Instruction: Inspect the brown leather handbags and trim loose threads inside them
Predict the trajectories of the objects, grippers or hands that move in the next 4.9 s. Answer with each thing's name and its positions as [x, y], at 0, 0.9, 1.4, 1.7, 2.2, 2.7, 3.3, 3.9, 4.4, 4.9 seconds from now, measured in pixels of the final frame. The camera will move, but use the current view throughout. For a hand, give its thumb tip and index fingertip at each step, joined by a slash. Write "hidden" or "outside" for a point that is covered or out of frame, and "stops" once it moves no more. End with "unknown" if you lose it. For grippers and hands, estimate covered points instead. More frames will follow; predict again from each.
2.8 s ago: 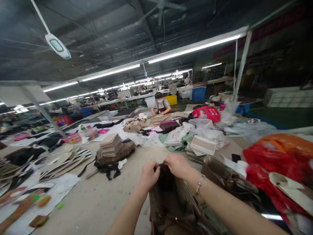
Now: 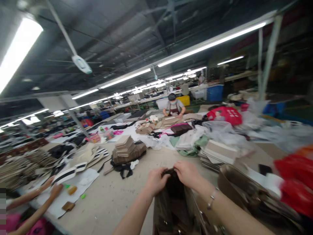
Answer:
brown leather handbag: [175, 206] [174, 175] [175, 188] [174, 193] [178, 198] [177, 199] [187, 202] [191, 199] [194, 196] [190, 205]
left hand: [170, 174]/[172, 172] [170, 176]/[173, 170] [169, 178]/[173, 175] [167, 176]/[174, 175] [166, 172]/[173, 173] [169, 175]/[171, 170] [176, 171]/[175, 172] unknown

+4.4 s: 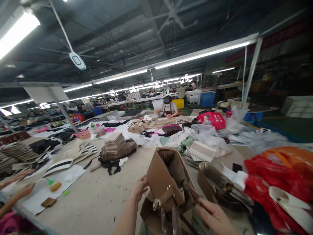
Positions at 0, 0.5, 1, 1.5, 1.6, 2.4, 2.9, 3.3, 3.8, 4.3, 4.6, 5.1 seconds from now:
brown leather handbag: [169, 186] [165, 193] [162, 205] [165, 208] [166, 208] [165, 207] [165, 206] [166, 203] [164, 202] [164, 202] [165, 204] [167, 205]
left hand: [138, 173]/[143, 175] [159, 207]/[145, 180] [147, 197]/[146, 184] [151, 199]/[150, 186] [151, 199]/[150, 187] [145, 196]/[146, 186] [144, 193]/[145, 187] [145, 193]/[146, 188] [145, 191]/[146, 187] [146, 192]/[147, 190] [146, 194]/[148, 192] [153, 189]/[150, 187]
right hand: [195, 207]/[190, 209] [184, 203]/[181, 197] [195, 209]/[190, 199] [155, 186]/[151, 186] [155, 185]/[153, 186] [156, 180]/[158, 181] [153, 175]/[156, 175] [153, 175]/[156, 175] [153, 174]/[156, 174] [153, 175]/[155, 172] [153, 176]/[153, 173] [155, 175]/[156, 174]

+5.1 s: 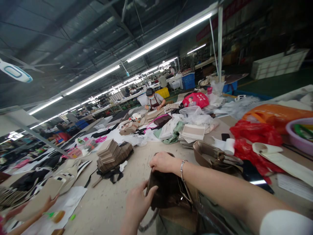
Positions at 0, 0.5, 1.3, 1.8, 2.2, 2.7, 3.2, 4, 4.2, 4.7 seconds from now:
brown leather handbag: [170, 193] [171, 192] [169, 191] [169, 188] [170, 187] [170, 185] [166, 184] [172, 187] [174, 185] [170, 186]
left hand: [154, 183]/[151, 182] [151, 172]/[151, 179] [153, 172]/[151, 177] [153, 163]/[154, 170] [154, 164]/[155, 170] [157, 162]/[155, 158] [155, 155]/[158, 156] [152, 159]/[153, 164] unknown
right hand: [153, 170]/[154, 169] [158, 164]/[153, 159] [155, 160]/[156, 159] [158, 157]/[157, 155] [157, 155]/[158, 154] [156, 154]/[158, 153] [161, 153]/[160, 146] [192, 183]/[186, 174] [190, 170]/[195, 173] [178, 158]/[182, 159]

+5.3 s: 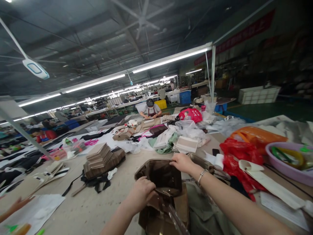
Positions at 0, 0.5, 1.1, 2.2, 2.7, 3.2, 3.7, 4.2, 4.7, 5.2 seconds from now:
brown leather handbag: [163, 191] [164, 196] [165, 198] [164, 199] [165, 201] [162, 200] [163, 197] [163, 199] [160, 196] [162, 198]
left hand: [156, 194]/[157, 192] [158, 173]/[157, 169] [157, 171]/[156, 168] [155, 167]/[155, 169] [156, 168]/[155, 169] [155, 174]/[154, 174] [150, 169]/[150, 171] [150, 168]/[149, 170] [151, 177]/[145, 169] [144, 176]/[145, 167]
right hand: [170, 163]/[173, 164] [170, 166]/[174, 167] [170, 167]/[175, 168] [165, 170]/[163, 166] [163, 168]/[166, 169] [160, 166]/[164, 168] [160, 167]/[165, 169] [159, 168]/[165, 171] [155, 168]/[159, 169] [160, 170]/[164, 171]

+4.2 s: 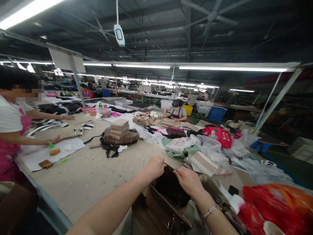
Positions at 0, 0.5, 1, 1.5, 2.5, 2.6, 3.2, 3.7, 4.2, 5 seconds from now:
left hand: [165, 165]/[163, 166] [166, 175]/[162, 163] [158, 169]/[162, 162] [166, 165]/[163, 167] [161, 169]/[163, 165] [160, 167]/[161, 165] [160, 164]/[159, 166] [158, 168]/[158, 161] [158, 167]/[161, 165] [161, 163]/[162, 166]
right hand: [176, 171]/[179, 177] [170, 168]/[173, 171] [175, 172]/[178, 176] [172, 173]/[177, 176] [169, 165]/[171, 169] [169, 165]/[171, 169] [165, 168]/[168, 165] [166, 164]/[168, 166] [170, 166]/[171, 169] [166, 166]/[167, 164]

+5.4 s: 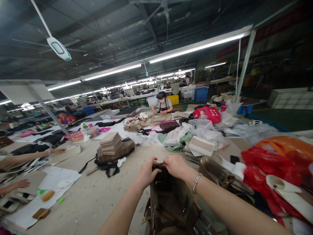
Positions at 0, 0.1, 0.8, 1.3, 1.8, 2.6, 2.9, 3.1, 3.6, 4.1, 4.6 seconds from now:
brown leather handbag: [172, 202] [172, 203] [173, 205] [173, 205] [172, 203] [176, 199] [178, 196] [178, 196] [179, 196] [178, 197] [177, 198]
left hand: [159, 170]/[160, 161] [158, 170]/[160, 162] [158, 166]/[161, 167] [158, 168]/[161, 166] [155, 165]/[158, 166] [161, 162]/[163, 163] [163, 160]/[165, 161] [164, 159]/[166, 160] [167, 160]/[168, 160] [166, 161]/[166, 161] [158, 161]/[161, 161]
right hand: [164, 165]/[166, 166] [164, 164]/[166, 166] [164, 165]/[166, 166] [162, 165]/[165, 166] [163, 165]/[164, 166] [166, 164]/[167, 162] [169, 161]/[169, 161] [171, 160]/[170, 161] [171, 162]/[173, 161] [170, 159]/[172, 160] [169, 160]/[170, 161]

